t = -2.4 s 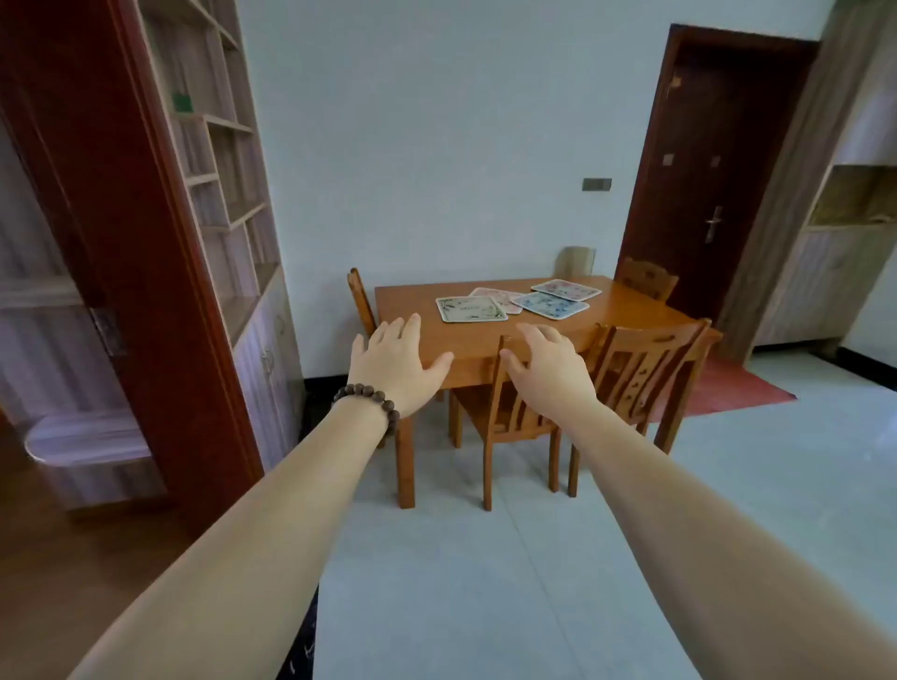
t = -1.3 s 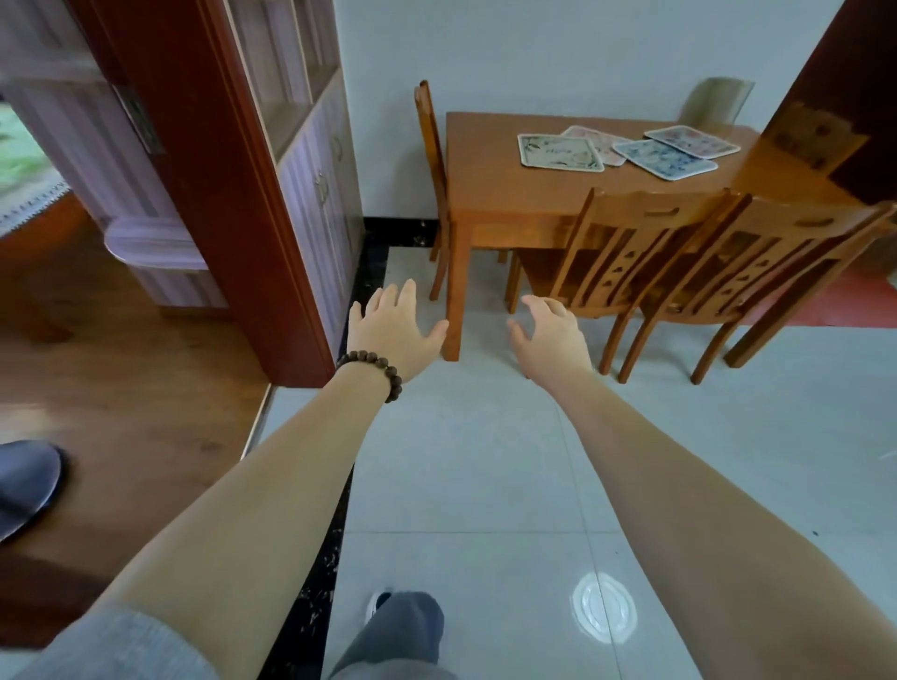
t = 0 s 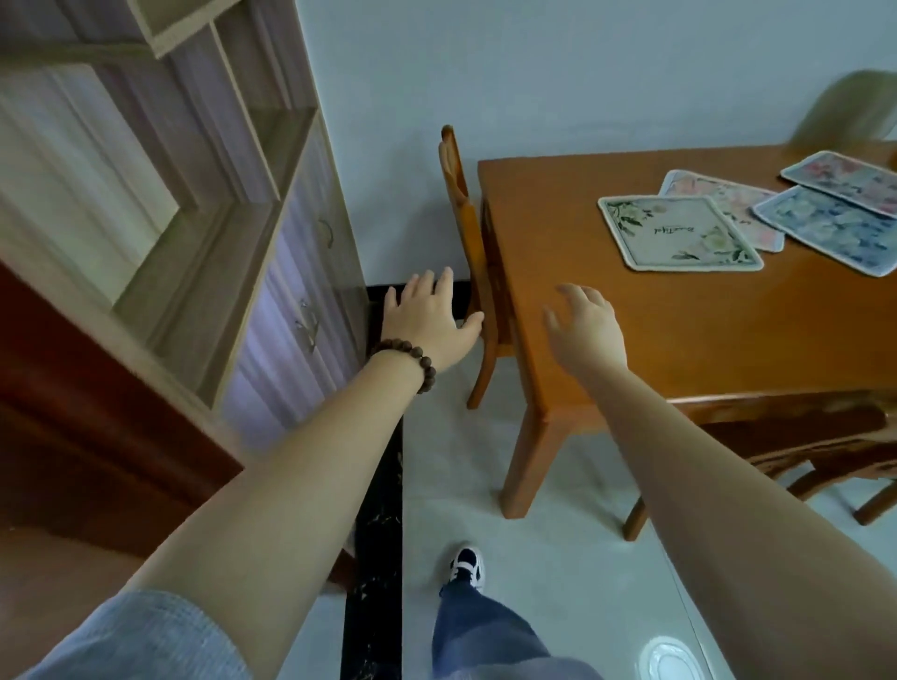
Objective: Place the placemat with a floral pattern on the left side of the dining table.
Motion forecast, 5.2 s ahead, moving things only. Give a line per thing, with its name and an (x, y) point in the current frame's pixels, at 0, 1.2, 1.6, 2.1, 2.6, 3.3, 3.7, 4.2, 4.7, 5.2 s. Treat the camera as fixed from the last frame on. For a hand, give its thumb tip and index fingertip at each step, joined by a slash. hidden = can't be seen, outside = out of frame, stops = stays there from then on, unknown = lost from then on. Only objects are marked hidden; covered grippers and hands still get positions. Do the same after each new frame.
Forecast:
white floral placemat with 'Beautiful' text: (677, 231) (677, 231) (677, 231) (670, 231) (647, 227) (577, 209) (572, 198) (572, 190) (573, 205) (572, 204)
left hand: (478, 309)/(446, 263) (599, 170)/(607, 154) (617, 178)/(630, 162) (622, 215)/(636, 194) (591, 222)/(608, 200) (525, 214)/(535, 196) (512, 219)/(524, 211) (544, 176)/(562, 160) (550, 190)/(569, 177) (522, 195)/(545, 181)
right hand: (548, 306)/(560, 285) (640, 195)/(658, 198) (641, 212)/(668, 215) (634, 235)/(686, 252) (603, 235)/(652, 250) (546, 234)/(593, 228) (587, 235)/(606, 215) (553, 207)/(594, 202) (538, 208)/(573, 221) (552, 216)/(588, 224)

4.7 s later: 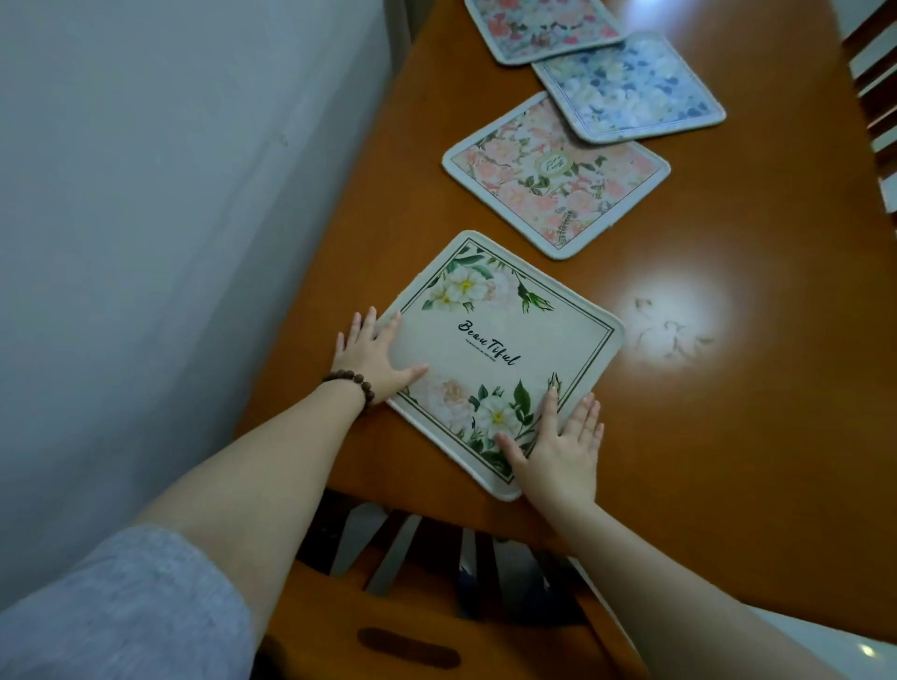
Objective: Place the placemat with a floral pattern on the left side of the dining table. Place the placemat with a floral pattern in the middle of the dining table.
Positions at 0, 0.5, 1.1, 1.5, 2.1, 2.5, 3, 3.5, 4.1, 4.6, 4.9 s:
white floral placemat with 'Beautiful' text: (485, 348) (483, 349) (478, 396) stops
left hand: (426, 365)/(396, 311) (415, 423)/(387, 356) (382, 495)/(377, 395) (399, 512)/(378, 406) (391, 500)/(370, 407) (391, 502)/(364, 406) (393, 510)/(338, 403) (399, 510)/(341, 401) (581, 437)/(543, 365) (795, 455)/(757, 375) outside
right hand: (500, 426)/(558, 383) (523, 408)/(562, 359) (488, 510)/(558, 419) (496, 537)/(553, 435) (498, 536)/(549, 440) (497, 536)/(560, 441) (504, 545)/(597, 454) (505, 540)/(595, 453) (629, 466)/(673, 427) (883, 475)/outside outside

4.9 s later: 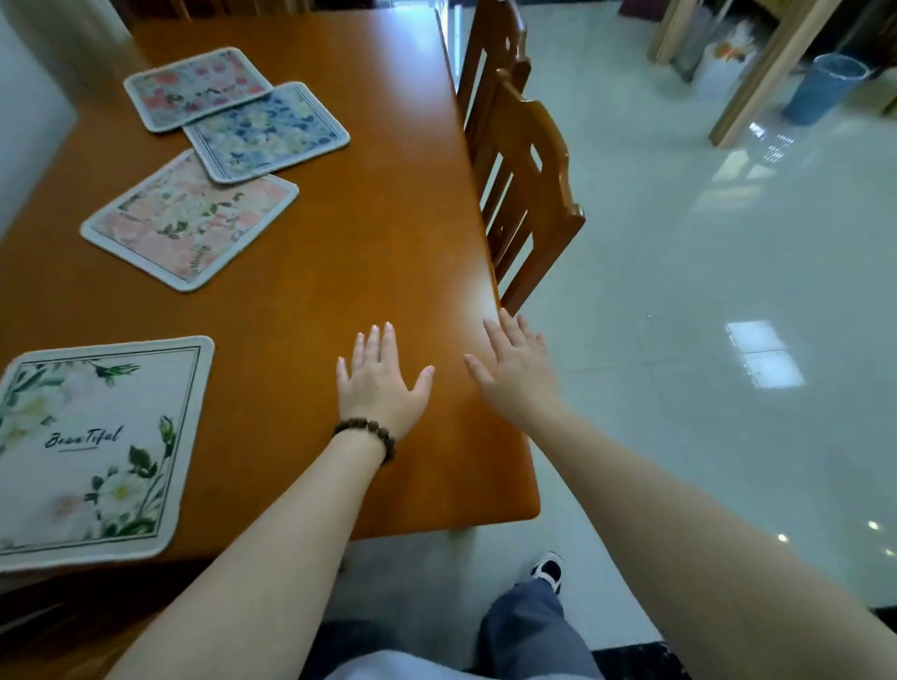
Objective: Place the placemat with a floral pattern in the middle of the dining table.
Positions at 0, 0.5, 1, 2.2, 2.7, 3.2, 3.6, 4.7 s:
pale pink floral placemat: (191, 212) (191, 212) (191, 212) (191, 212) (191, 212) (191, 212) (195, 210) (304, 224)
left hand: (428, 359)/(385, 318) (515, 272)/(460, 236) (495, 220)/(443, 203) (397, 139)/(355, 152) (368, 144)/(325, 154) (300, 195)/(247, 206) (286, 209)/(228, 230) (374, 186)/(348, 207)
right hand: (465, 350)/(488, 312) (567, 248)/(576, 211) (538, 174)/(535, 143) (395, 96)/(367, 88) (364, 123)/(334, 120) (300, 190)/(260, 169) (281, 204)/(249, 199) (375, 184)/(351, 199)

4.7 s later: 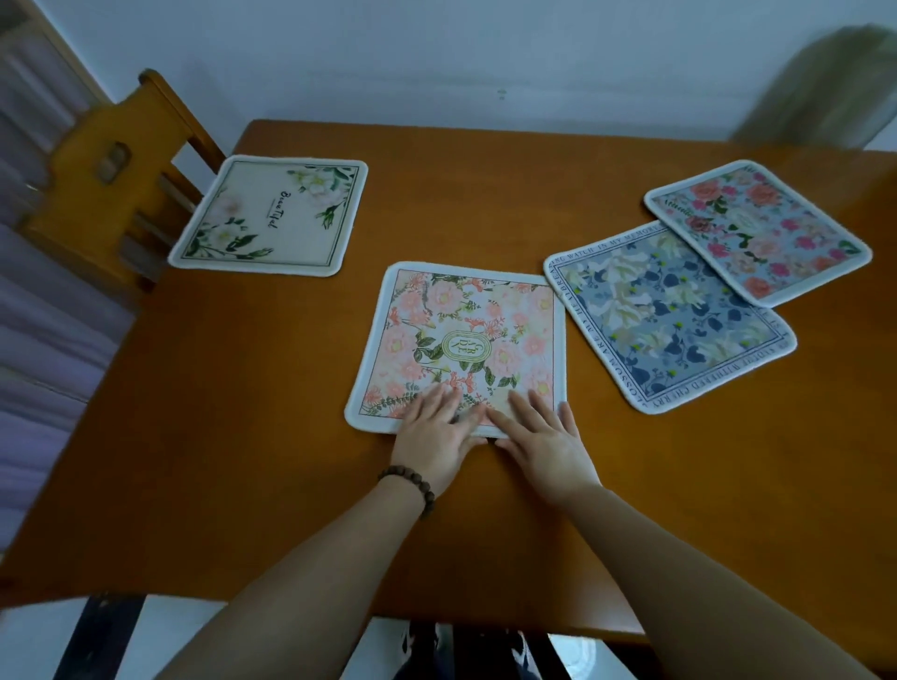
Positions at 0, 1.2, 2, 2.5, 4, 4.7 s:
pale pink floral placemat: (465, 346) (467, 407) (469, 418) (483, 449) (476, 473) (477, 475)
left hand: (482, 430)/(480, 398) (441, 371)/(419, 321) (412, 410)/(384, 358) (398, 503)/(360, 472) (409, 623)/(371, 495) (413, 629)/(384, 500)
right hand: (498, 435)/(490, 402) (460, 522)/(509, 443) (510, 509)/(533, 438) (553, 490)/(583, 435) (521, 631)/(590, 516) (518, 629)/(576, 519)

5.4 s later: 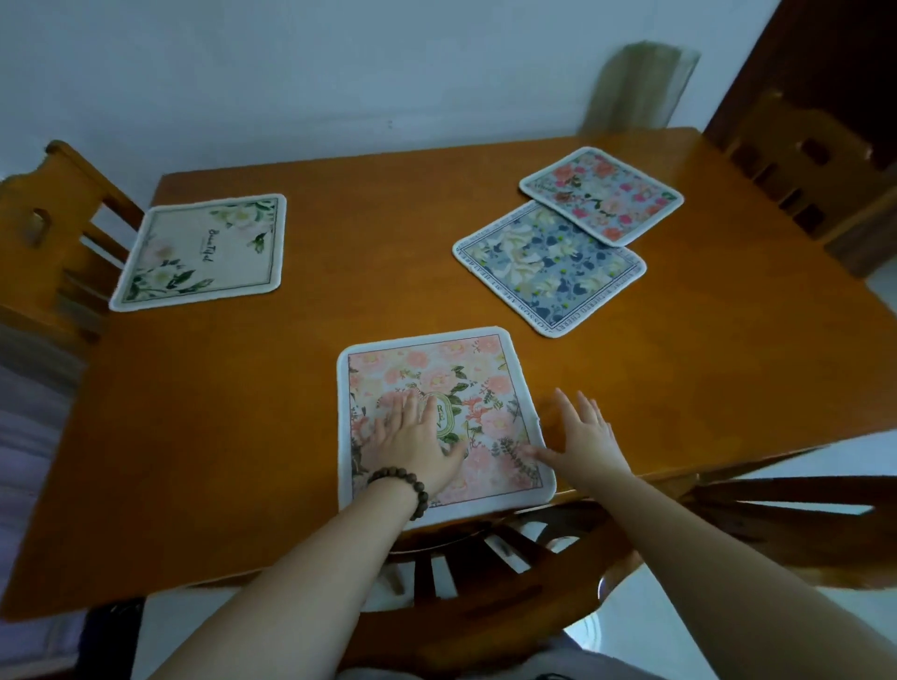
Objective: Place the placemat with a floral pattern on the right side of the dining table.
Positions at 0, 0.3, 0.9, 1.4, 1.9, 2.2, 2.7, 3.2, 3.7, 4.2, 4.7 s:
blue floral placemat with lettered border: (548, 264) (548, 264) (548, 264) (548, 264) (548, 264) (549, 261) (548, 264) (563, 267) (589, 283) (616, 311) (601, 316)
left hand: (465, 433)/(431, 389) (515, 421)/(486, 376) (629, 385)/(577, 343) (691, 355)/(626, 323) (620, 319)/(560, 291) (595, 313)/(537, 278) (596, 314)/(548, 287) (613, 324)/(571, 299) (661, 348)/(623, 317) (684, 397)/(624, 348) (701, 379)/(628, 346)
right hand: (521, 443)/(558, 384) (591, 424)/(626, 381) (693, 378)/(712, 340) (737, 346)/(732, 308) (651, 307)/(652, 273) (611, 288)/(622, 253) (612, 283)/(623, 255) (653, 277)/(648, 270) (681, 321)/(683, 305) (707, 361)/(721, 348) (662, 298)/(656, 260)

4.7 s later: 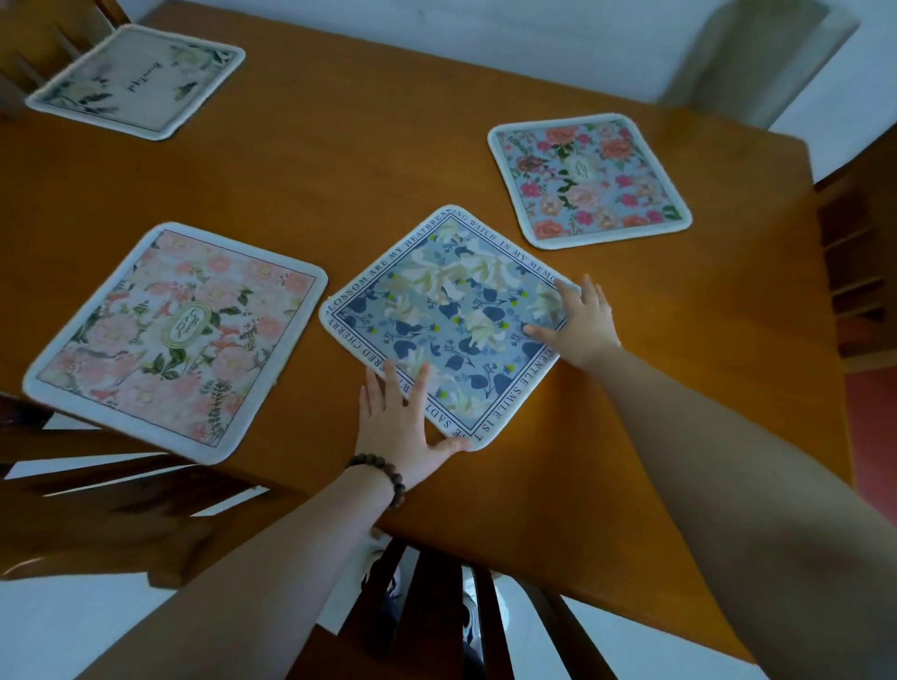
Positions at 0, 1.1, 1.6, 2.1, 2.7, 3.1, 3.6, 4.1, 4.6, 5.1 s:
blue floral placemat with lettered border: (457, 314) (477, 343) (492, 352) (479, 351) (478, 350) (479, 363) (473, 373) (502, 408) (497, 420) (494, 421)
left hand: (471, 436)/(423, 356) (462, 476)/(430, 375) (405, 437)/(398, 380) (414, 420)/(374, 357) (466, 450)/(420, 381) (424, 393)/(403, 328) (400, 482)/(371, 364) (409, 549)/(408, 418) (401, 538)/(367, 415) (397, 539)/(364, 417)
right hand: (523, 324)/(560, 278) (541, 390)/(586, 355) (515, 474)/(556, 456) (508, 430)/(540, 403) (541, 361)/(580, 318) (519, 449)/(571, 415) (483, 498)/(561, 437) (499, 546)/(591, 483) (502, 574)/(597, 497) (515, 579)/(616, 511)

